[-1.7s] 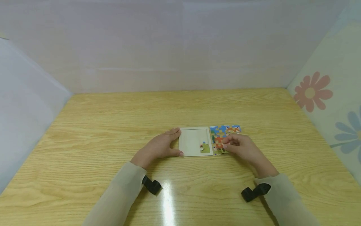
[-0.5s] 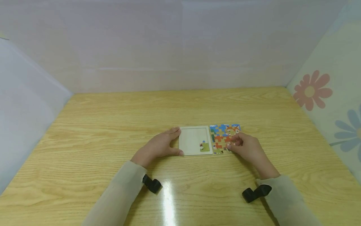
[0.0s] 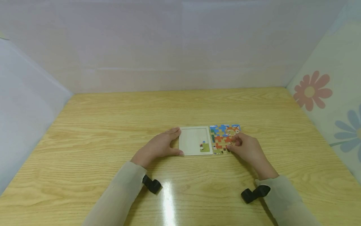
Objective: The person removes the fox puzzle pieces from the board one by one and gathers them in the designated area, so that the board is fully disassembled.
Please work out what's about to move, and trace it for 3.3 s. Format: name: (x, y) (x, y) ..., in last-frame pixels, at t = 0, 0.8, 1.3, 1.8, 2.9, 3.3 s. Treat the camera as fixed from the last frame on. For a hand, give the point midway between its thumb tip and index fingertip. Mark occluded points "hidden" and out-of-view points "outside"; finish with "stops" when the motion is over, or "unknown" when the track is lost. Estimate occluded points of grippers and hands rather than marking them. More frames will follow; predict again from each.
right hand: (225, 144) (211, 143) (202, 144) (197, 148) stops

